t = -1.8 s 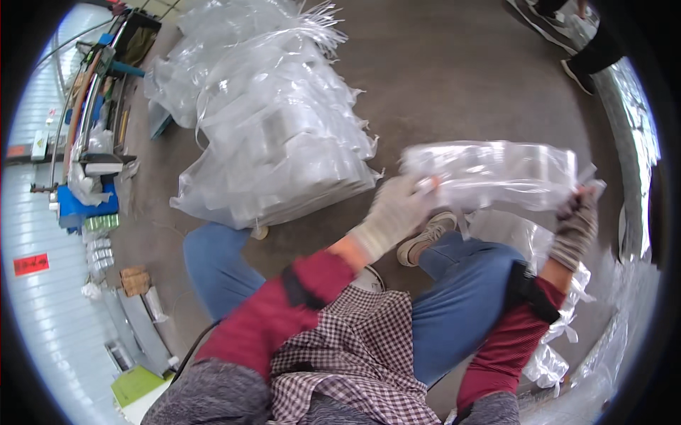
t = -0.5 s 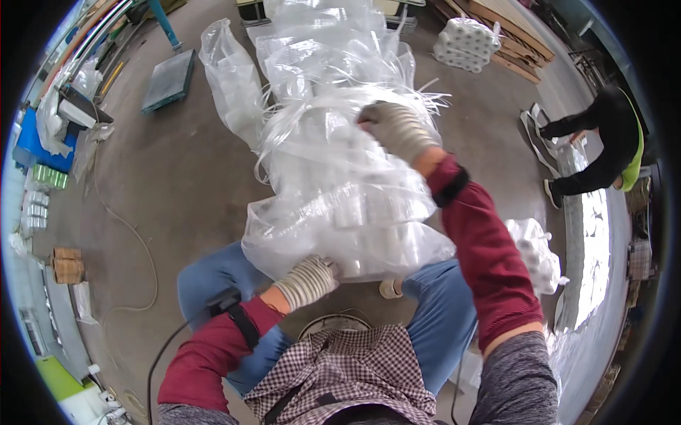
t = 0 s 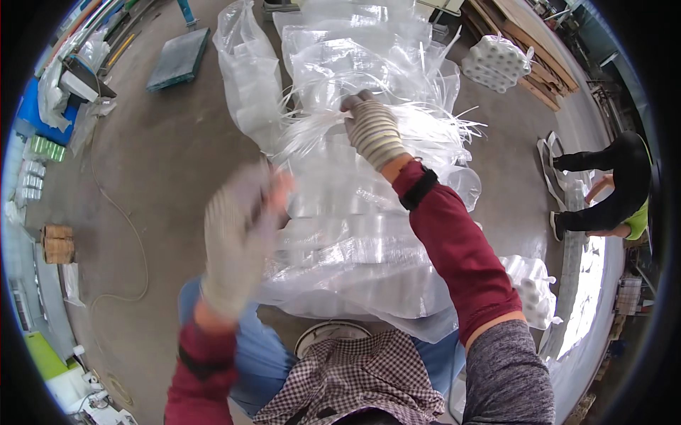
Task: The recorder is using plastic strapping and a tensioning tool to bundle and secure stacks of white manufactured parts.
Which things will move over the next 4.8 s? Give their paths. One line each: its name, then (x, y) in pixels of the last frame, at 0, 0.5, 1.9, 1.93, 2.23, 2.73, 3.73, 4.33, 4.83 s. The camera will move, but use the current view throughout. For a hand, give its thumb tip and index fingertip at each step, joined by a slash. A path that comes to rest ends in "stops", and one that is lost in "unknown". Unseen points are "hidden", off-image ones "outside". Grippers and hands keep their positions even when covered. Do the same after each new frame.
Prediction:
white plastic strap: hidden hidden (378, 370) (375, 375) (338, 377) (351, 370) (332, 391) (332, 382) (409, 345)
metal sewing needle: hidden hidden hidden hidden hidden (291, 370) (322, 378) hidden hidden
left hand: (286, 210)/(285, 190) (328, 123)/(323, 114) (356, 349)/(366, 351) (355, 352)/(364, 356) (354, 377)/(363, 381) (300, 380)/(313, 373) (326, 397)/(332, 379) (318, 388)/(320, 377) (289, 328)/(287, 328)
right hand: (344, 120)/(337, 107) (391, 72)/(396, 66) outside/(439, 414) (433, 418)/(441, 403) (330, 362)/(334, 338) (358, 385)/(352, 372) (336, 402)/(339, 393) (339, 391)/(339, 385) (423, 375)/(426, 359)

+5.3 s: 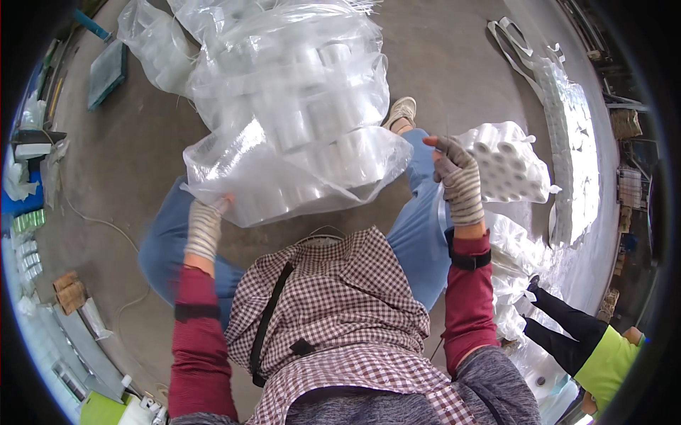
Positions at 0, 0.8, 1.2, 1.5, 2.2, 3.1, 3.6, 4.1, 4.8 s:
open plastic bag of white spools: (300, 178) (308, 186) (311, 197) (308, 191) (341, 196) (339, 194) (351, 196) (362, 190) (377, 193)
white plastic strap: (438, 197) (386, 243) (407, 265) (376, 250) (459, 180) (375, 251) (382, 256) (439, 176) (423, 209)
metal sewing needle: hidden hidden hidden hidden (407, 162) (379, 215) (415, 193) (370, 211) (354, 214)
left hand: (231, 197)/(227, 192) (213, 210)/(213, 204) (191, 213)/(198, 206) (175, 213)/(174, 211) (304, 181)/(307, 179) (362, 200)/(371, 188) (365, 209)/(376, 193) (375, 205)/(377, 194) (370, 207)/(373, 192)
right hand: (430, 155)/(430, 141) (405, 195)/(402, 194) (403, 220)/(412, 192) (397, 215)/(405, 207) (407, 180)/(410, 172) (399, 213)/(400, 199) (399, 218)/(395, 225) (393, 214)/(385, 195) (367, 196)/(355, 204)

